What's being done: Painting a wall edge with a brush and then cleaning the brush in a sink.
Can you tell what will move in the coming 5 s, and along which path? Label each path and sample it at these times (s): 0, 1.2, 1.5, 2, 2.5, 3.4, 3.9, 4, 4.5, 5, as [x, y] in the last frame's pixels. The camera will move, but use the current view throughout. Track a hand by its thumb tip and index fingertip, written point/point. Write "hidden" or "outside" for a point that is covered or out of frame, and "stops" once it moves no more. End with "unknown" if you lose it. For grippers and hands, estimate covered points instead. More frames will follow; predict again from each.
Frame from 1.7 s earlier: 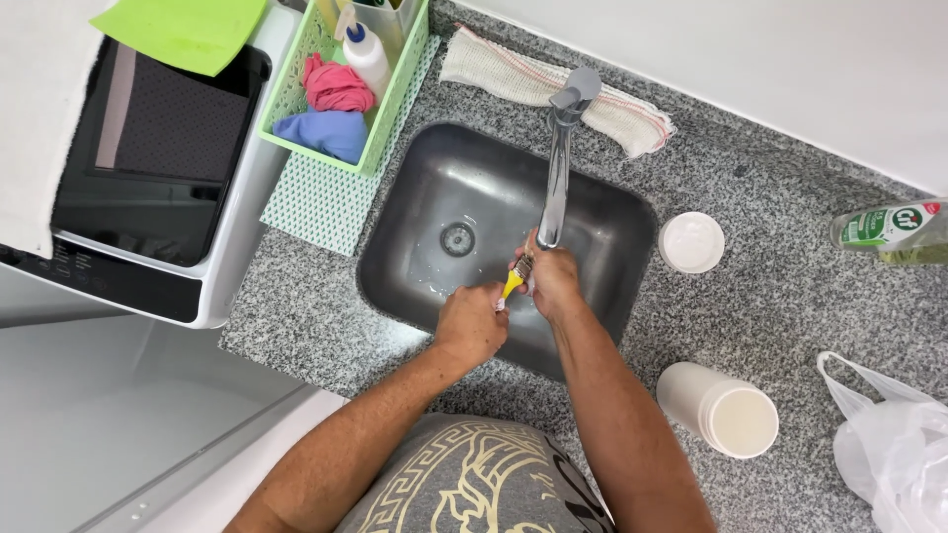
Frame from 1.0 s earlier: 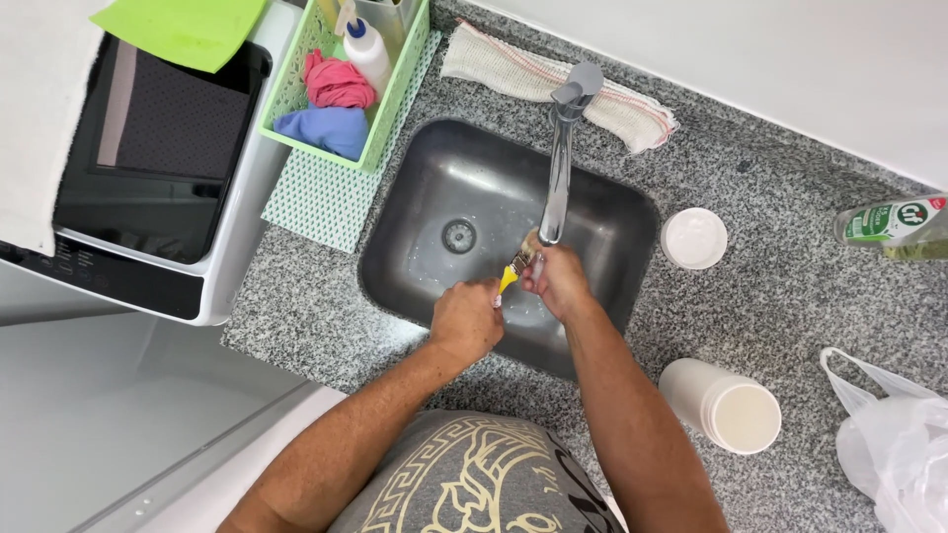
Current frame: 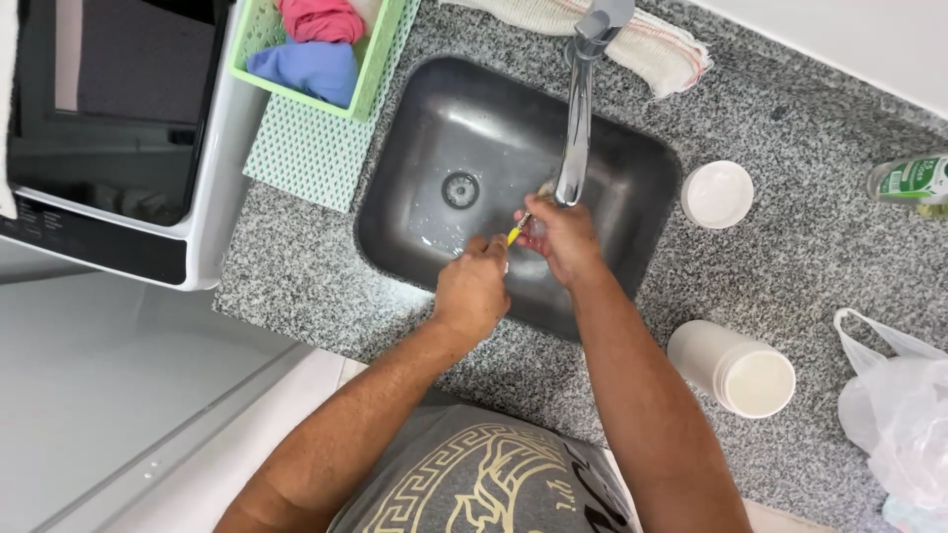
white paper towel: [504, 268] [482, 291] [480, 293] [490, 293] [493, 301] [494, 303] [497, 302] [497, 302] [505, 304] [511, 307]
left hand: [489, 284]/[496, 246] [501, 273]/[503, 242] [511, 263]/[506, 243] [518, 265]/[521, 246] [522, 271]/[519, 249] [516, 261]/[514, 243] [519, 255]/[519, 246] stops

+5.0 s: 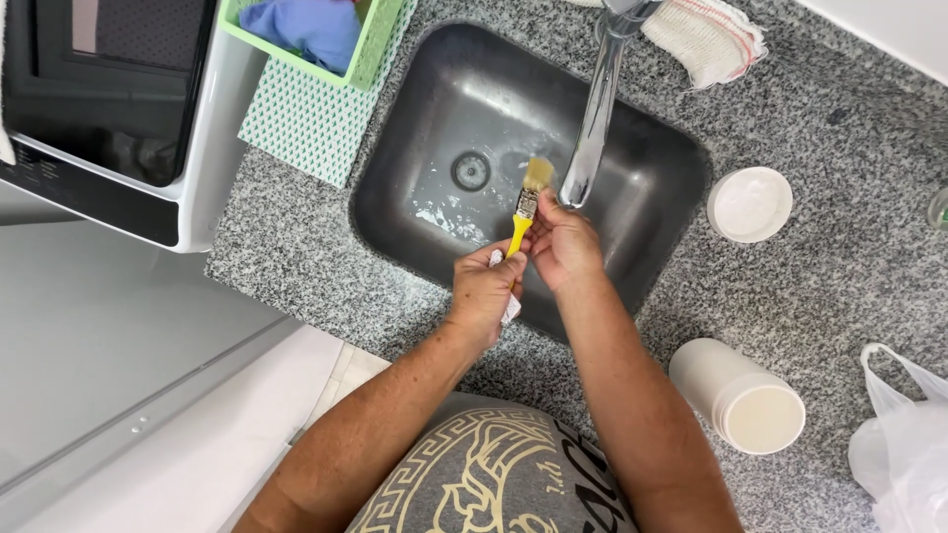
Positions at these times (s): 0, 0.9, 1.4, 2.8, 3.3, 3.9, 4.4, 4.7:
yellow-handled paintbrush: [521, 225] [526, 235] [521, 236] [515, 236] [510, 243] [509, 247] [509, 244] [518, 245]
white paper towel: [508, 303] [505, 309] [499, 308] [505, 310] [488, 278] [486, 276] [490, 276] [497, 274]
left hand: [525, 252]/[527, 244] [527, 263]/[528, 254] [521, 262]/[522, 253] [516, 262]/[521, 257] [509, 272]/[515, 269] [506, 282]/[507, 269] [508, 273]/[511, 268] [515, 275]/[518, 267]
right hand: [546, 184]/[537, 203] [547, 179]/[537, 198] [546, 182]/[548, 203] [542, 189]/[539, 206] [567, 132]/[523, 141] [532, 176]/[525, 182] [536, 183]/[547, 200] [526, 190]/[539, 199]

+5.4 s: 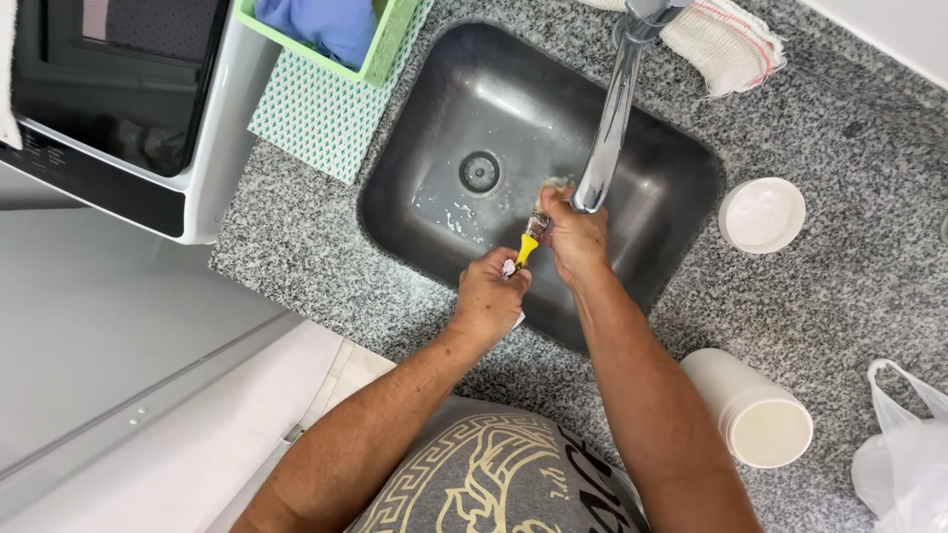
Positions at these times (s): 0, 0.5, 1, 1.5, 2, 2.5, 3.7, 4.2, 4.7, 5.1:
yellow-handled paintbrush: [529, 244] [535, 241] [534, 243] [528, 237] [523, 233] [526, 231] [528, 203] [528, 204] [528, 206] [517, 220]
white paper towel: [510, 269] [518, 269] [518, 271] [513, 264] [508, 261] [510, 260] hidden hidden hidden [492, 228]
left hand: [526, 275]/[529, 267] [529, 276]/[536, 264] [519, 276]/[526, 262] [509, 271]/[516, 256] [506, 269]/[509, 248] [508, 268]/[511, 247] [493, 216]/[490, 228] [497, 217]/[491, 228] [496, 219]/[490, 234] [498, 238]/[505, 253]
right hand: [549, 181]/[553, 191] [539, 196]/[556, 177] [571, 176]/[557, 181] [546, 196]/[562, 175] [549, 192]/[560, 173] [551, 192]/[563, 172] [567, 197]/[561, 192] [556, 200]/[561, 194] [570, 192]/[562, 182] [562, 190]/[559, 183]

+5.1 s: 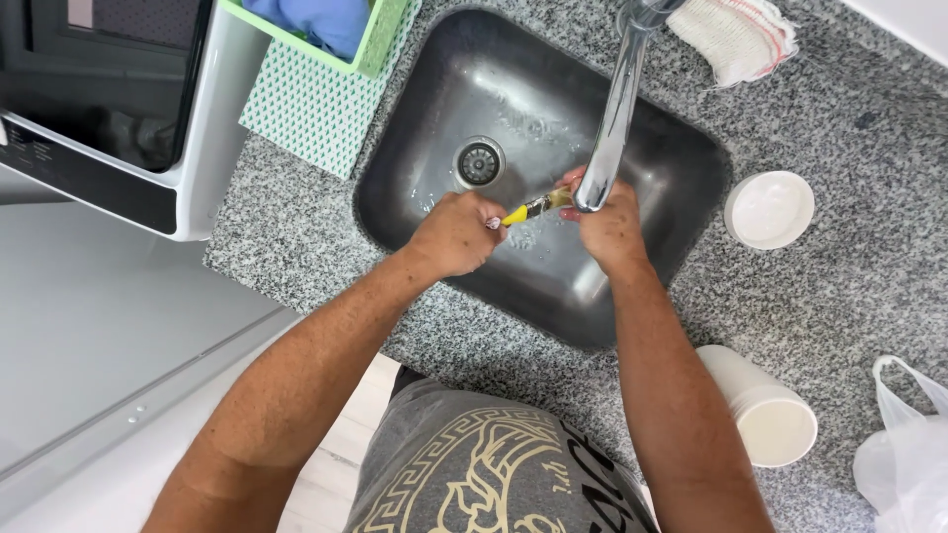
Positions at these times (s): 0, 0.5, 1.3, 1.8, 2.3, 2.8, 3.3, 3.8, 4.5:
yellow-handled paintbrush: [518, 215] [522, 223] [523, 224] [525, 223] [528, 224] [533, 228] [537, 231] [537, 238] [541, 270]
white paper towel: [493, 224] [496, 232] [495, 239] [491, 285] [495, 291] [496, 297] [503, 302] [501, 308] [524, 340]
left hand: [499, 233]/[506, 248] [507, 250]/[517, 251] [513, 250]/[520, 249] [521, 242]/[527, 245] [523, 239]/[531, 248] [524, 236]/[537, 254] [534, 249]/[537, 256] [529, 257]/[539, 268] [544, 295]/[546, 305]
right hand: [564, 183]/[561, 176] [553, 186]/[562, 171] [552, 173]/[567, 168] [555, 167]/[560, 183] [570, 163]/[563, 191] [564, 170]/[546, 178] [569, 171]/[545, 184] [553, 180]/[545, 192] [556, 212]/[539, 223]

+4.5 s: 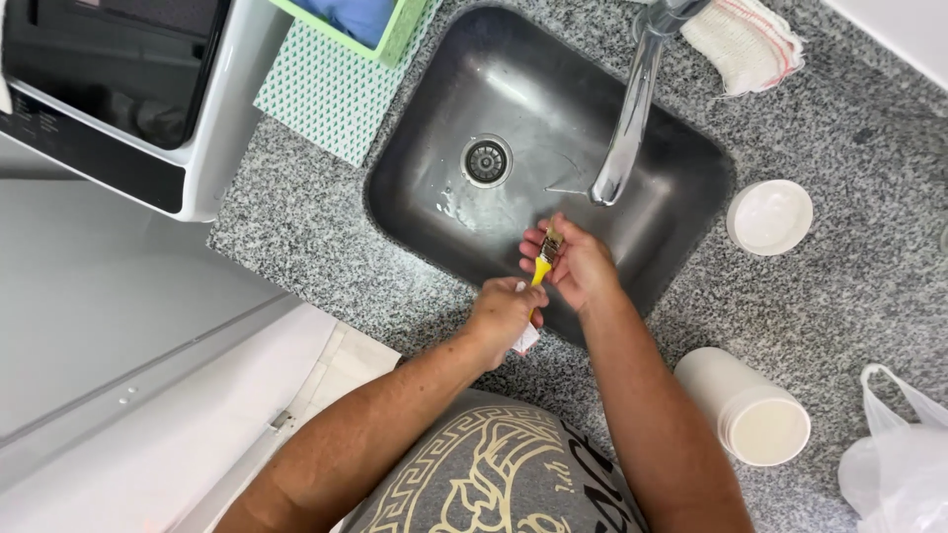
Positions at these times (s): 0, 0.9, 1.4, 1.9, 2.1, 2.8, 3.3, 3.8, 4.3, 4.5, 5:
yellow-handled paintbrush: [542, 268] [571, 284] [577, 296] [636, 295] [653, 302] [615, 261] [607, 278] [591, 262] [627, 278] [682, 289] [604, 265]
white paper towel: [524, 336] [569, 375] [555, 333] [438, 370] [415, 374] [354, 290] [369, 242] [401, 242] [392, 241] [388, 232] [391, 260]
left hand: [545, 292]/[547, 302] [581, 334]/[577, 331] [570, 336]/[559, 346] [461, 337]/[463, 338] [436, 337]/[442, 340] [381, 272]/[386, 247] [357, 266]/[383, 223] [401, 269]/[403, 222] [388, 263]/[399, 242] [387, 265]/[396, 246] [384, 273]/[393, 256]
right hand: [559, 212]/[541, 222] [562, 225]/[563, 249] [586, 219]/[587, 248] [658, 206]/[653, 237] [714, 216]/[694, 246] [618, 222]/[637, 196] [609, 252]/[614, 232] [579, 268]/[604, 239] [611, 275]/[634, 259] [664, 297]/[661, 272] [602, 268]/[596, 259]

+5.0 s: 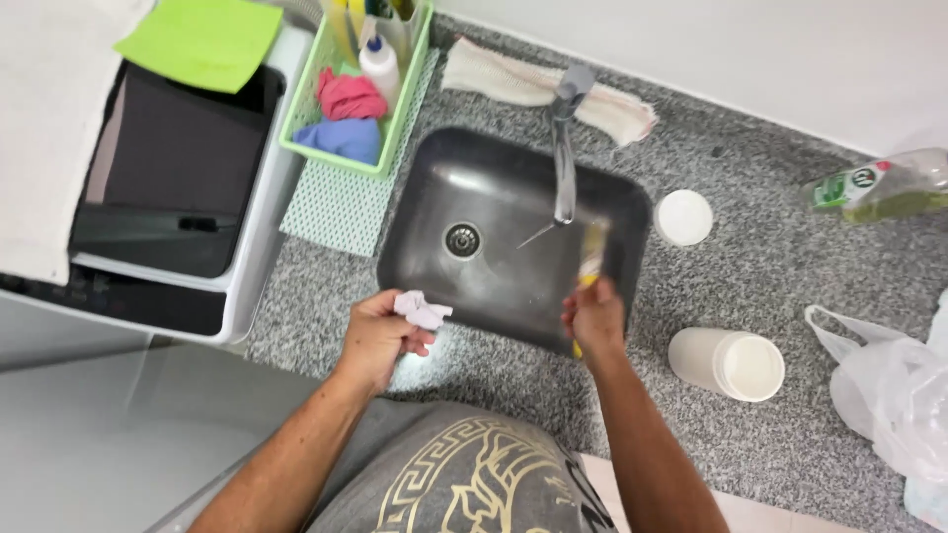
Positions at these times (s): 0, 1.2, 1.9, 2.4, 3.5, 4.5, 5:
yellow-handled paintbrush: [588, 281] [525, 270] [502, 279] [511, 279] [500, 294] [466, 304] [461, 311]
white paper towel: [422, 311] [436, 302] [472, 288] [468, 282] [445, 265] [459, 257] [467, 270]
left hand: [419, 324]/[423, 307] [457, 307]/[453, 295] [466, 292]/[456, 281] [457, 290]/[463, 292] [406, 246]/[422, 234] [466, 253]/[459, 258] [479, 265]/[472, 240]
right hand: [588, 283]/[580, 280] [492, 280]/[493, 266] [482, 294]/[483, 300] [489, 292]/[489, 297] [488, 319]/[483, 311] [455, 324]/[457, 332] [488, 239]/[477, 242]

